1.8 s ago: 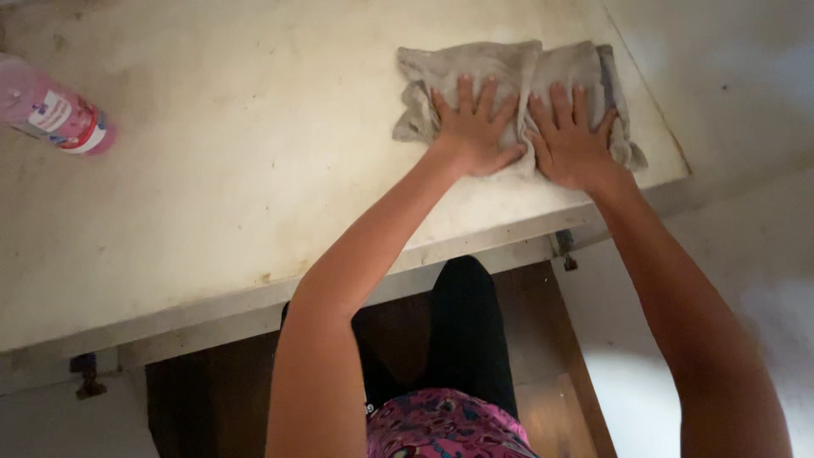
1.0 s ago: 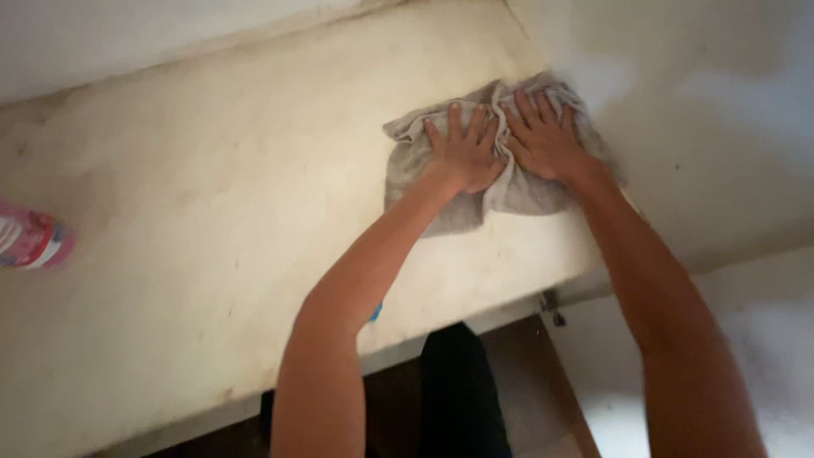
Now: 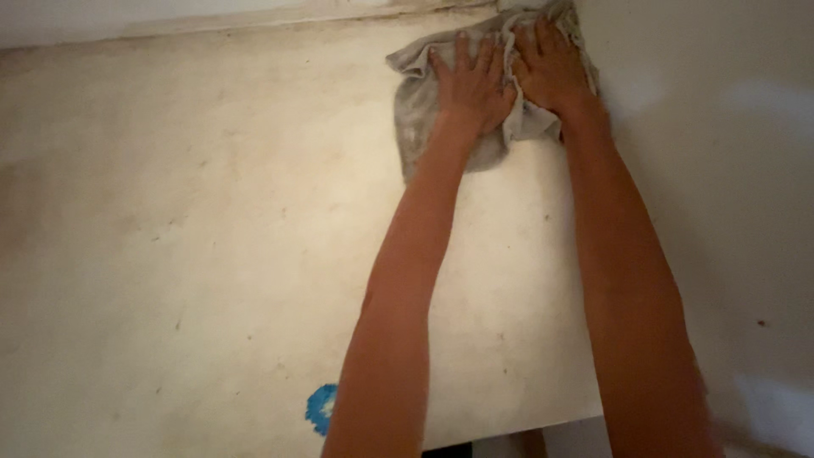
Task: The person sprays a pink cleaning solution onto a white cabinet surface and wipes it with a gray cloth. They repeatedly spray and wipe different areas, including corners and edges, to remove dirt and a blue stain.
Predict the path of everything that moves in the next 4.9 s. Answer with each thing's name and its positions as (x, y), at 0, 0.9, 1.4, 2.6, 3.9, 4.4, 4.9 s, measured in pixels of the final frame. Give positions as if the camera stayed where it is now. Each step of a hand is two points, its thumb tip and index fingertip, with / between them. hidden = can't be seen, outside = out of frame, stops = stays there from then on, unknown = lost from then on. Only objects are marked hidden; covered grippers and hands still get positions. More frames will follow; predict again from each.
gray cloth: (493, 87) (488, 246) (492, 319) (504, 115) (147, 280) (387, 181) (484, 191)
left hand: (509, 84)/(498, 42) (479, 283)/(469, 221) (486, 359)/(489, 285) (519, 133)/(510, 79) (128, 321)/(94, 266) (390, 199)/(373, 149) (497, 227)/(488, 170)
right hand: (515, 59)/(521, 27) (499, 268)/(520, 212) (519, 347)/(538, 278) (524, 94)/(536, 63) (147, 307)/(148, 245) (424, 170)/(438, 124) (531, 213)/(550, 165)

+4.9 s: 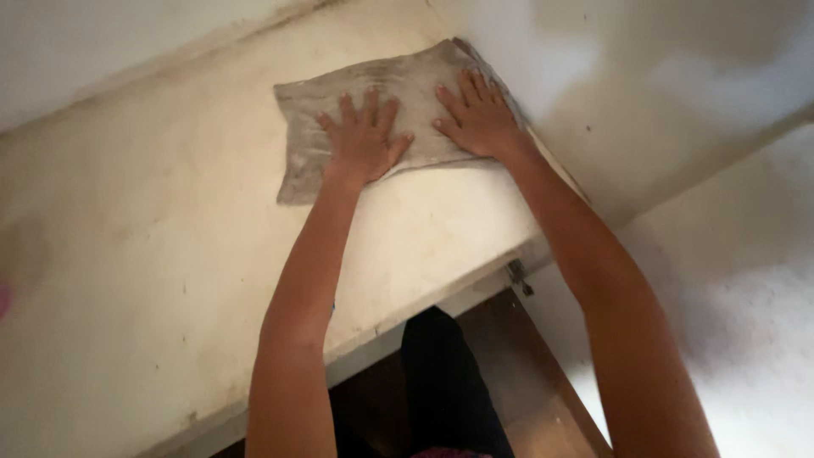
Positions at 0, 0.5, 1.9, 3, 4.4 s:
gray cloth: (397, 117) (457, 192) (390, 250) (415, 238) (420, 241)
left hand: (411, 137)/(394, 100) (452, 247)/(447, 190) (358, 331)/(366, 242) (370, 324)/(389, 226) (429, 310)/(415, 220)
right hand: (435, 122)/(441, 87) (458, 211)/(469, 166) (373, 291)/(386, 238) (399, 298)/(407, 209) (448, 238)/(448, 188)

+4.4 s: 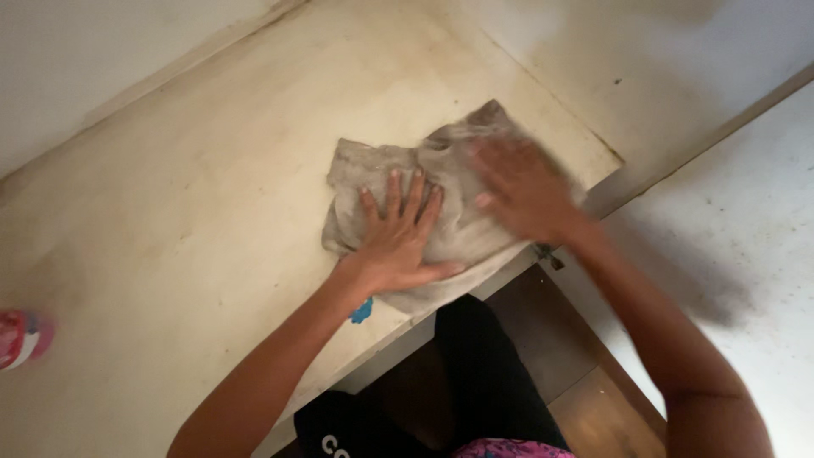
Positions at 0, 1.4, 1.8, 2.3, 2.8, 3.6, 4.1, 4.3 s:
gray cloth: (445, 206) (507, 163) (485, 134) (177, 234) (213, 259) (209, 144) (223, 178) (271, 230)
left hand: (462, 272)/(438, 186) (533, 199)/(512, 138) (466, 162)/(451, 117) (183, 250)/(155, 228) (236, 260)/(207, 237) (199, 144)/(180, 127) (229, 199)/(202, 174) (282, 263)/(248, 232)
right hand: (474, 200)/(468, 150) (570, 180)/(571, 152) (482, 133)/(497, 88) (200, 245)/(174, 210) (258, 259)/(228, 227) (215, 134)/(202, 109) (249, 182)/(230, 152) (301, 239)/(277, 207)

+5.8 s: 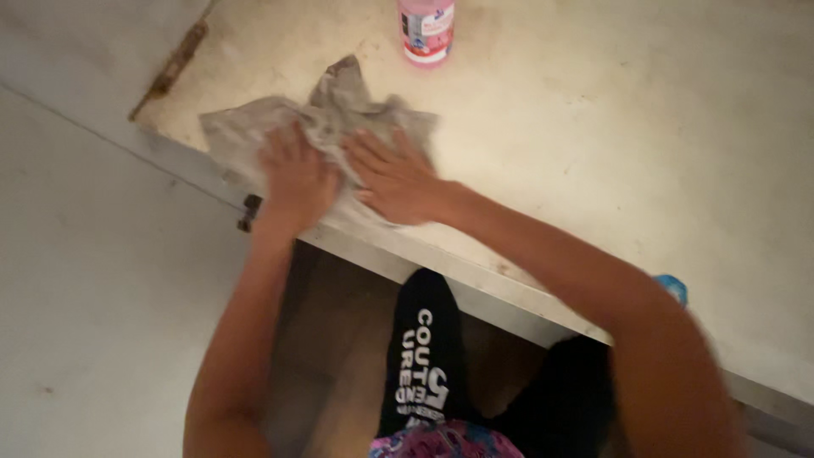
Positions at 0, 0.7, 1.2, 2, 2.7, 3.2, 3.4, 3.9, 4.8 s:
gray cloth: (328, 146) (556, 236) (346, 164) (281, 144) (272, 122) (275, 126) (278, 128) (303, 136) (486, 219)
left hand: (336, 169)/(310, 137) (549, 271)/(526, 221) (324, 191)/(294, 148) (269, 170)/(229, 143) (246, 127)/(203, 111) (238, 126)/(206, 114) (243, 126)/(205, 112) (289, 147)/(249, 125) (470, 216)/(448, 167)
right hand: (358, 196)/(348, 149) (561, 310)/(558, 252) (355, 219)/(334, 172) (305, 207)/(287, 164) (269, 177)/(262, 125) (280, 183)/(269, 143) (277, 180)/(271, 136) (322, 201)/(306, 160) (503, 289)/(491, 240)

